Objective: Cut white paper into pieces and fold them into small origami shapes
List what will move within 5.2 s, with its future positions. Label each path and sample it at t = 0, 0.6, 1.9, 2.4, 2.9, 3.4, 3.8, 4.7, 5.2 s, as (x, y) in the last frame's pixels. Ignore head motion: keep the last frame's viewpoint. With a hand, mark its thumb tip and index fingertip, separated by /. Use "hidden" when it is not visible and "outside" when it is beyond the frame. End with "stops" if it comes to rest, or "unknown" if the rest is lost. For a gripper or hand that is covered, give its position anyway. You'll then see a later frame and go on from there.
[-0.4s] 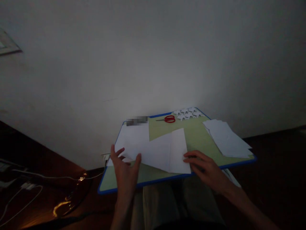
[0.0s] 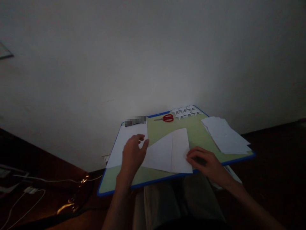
creased white paper sheet: (167, 154) (170, 156) (178, 155) (177, 155) (177, 154) (179, 153) (180, 152) (177, 154) (176, 156)
left hand: (148, 140)/(146, 138) (169, 133)/(166, 133) (168, 132)/(167, 133) (168, 130)/(167, 133) stops
right hand: (188, 159)/(188, 161) (189, 143)/(186, 134) (171, 130)/(170, 129) (169, 130)/(169, 132) stops

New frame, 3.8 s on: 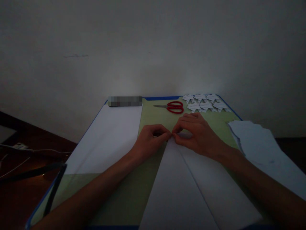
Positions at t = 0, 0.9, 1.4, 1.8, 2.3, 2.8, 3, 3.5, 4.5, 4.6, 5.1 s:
creased white paper sheet: (190, 185) (182, 184) (179, 185) (183, 188) (181, 188) (183, 189) (182, 190) (180, 188) (173, 187) (174, 188) (173, 184)

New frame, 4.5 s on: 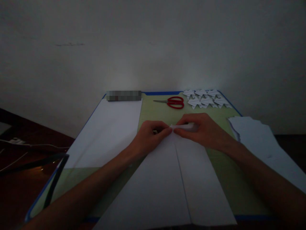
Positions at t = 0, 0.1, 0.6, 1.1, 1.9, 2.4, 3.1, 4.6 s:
creased white paper sheet: (172, 180) (173, 181) (172, 177) (171, 177) (172, 176) (172, 173) (173, 171) (175, 172)
right hand: (176, 129)/(177, 132) (175, 130)/(176, 131) (175, 128)/(176, 129) (175, 129)/(176, 131) (175, 130)/(178, 132) (173, 129)/(175, 131) (177, 127)/(176, 109) (174, 130)/(179, 127)

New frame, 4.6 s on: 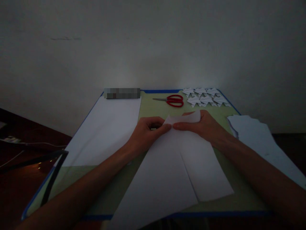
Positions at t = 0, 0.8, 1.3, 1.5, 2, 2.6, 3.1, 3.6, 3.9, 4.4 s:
creased white paper sheet: (174, 169) (170, 167) (171, 168) (171, 168) (169, 166) (168, 166) (170, 166) (173, 162) (174, 162) (169, 162)
right hand: (173, 128)/(179, 125) (173, 125)/(181, 127) (174, 128)/(179, 125) (174, 128)/(182, 130) (172, 128)/(177, 128) (170, 127)/(173, 127) (175, 130)/(178, 123) (175, 128)/(175, 121) (174, 129)/(174, 120) (173, 129)/(177, 124)

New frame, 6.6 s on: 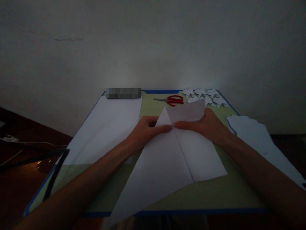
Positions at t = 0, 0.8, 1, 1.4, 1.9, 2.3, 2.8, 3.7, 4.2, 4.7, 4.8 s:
creased white paper sheet: (172, 155) (170, 153) (169, 153) (169, 154) (170, 154) (171, 151) (171, 149) (169, 149) (170, 152) (172, 146) (171, 145)
right hand: (175, 125)/(177, 118) (174, 126)/(175, 119) (174, 127)/(175, 120) (174, 127)/(177, 120) (174, 127)/(180, 126) (175, 125)/(178, 120) stops

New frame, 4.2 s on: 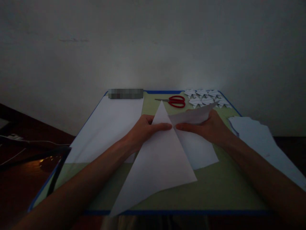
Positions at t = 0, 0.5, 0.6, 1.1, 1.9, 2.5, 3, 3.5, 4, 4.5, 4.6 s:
creased white paper sheet: (171, 151) (173, 145) (173, 145) (172, 145) (170, 147) (171, 147) (172, 140) (178, 146) stops
left hand: (173, 128)/(171, 126) (175, 129)/(172, 127) (175, 130)/(172, 128) (173, 132)/(171, 129) (173, 130)/(171, 128) (174, 132)/(171, 128) (172, 130)/(166, 117) (171, 144)/(175, 138) stops
right hand: (177, 127)/(180, 122) (179, 126)/(179, 121) (178, 126)/(179, 121) (177, 128)/(179, 123) (177, 128)/(180, 120) (177, 126)/(182, 125) (177, 127)/(178, 122) (179, 132)/(180, 128) (177, 131)/(180, 127) stops

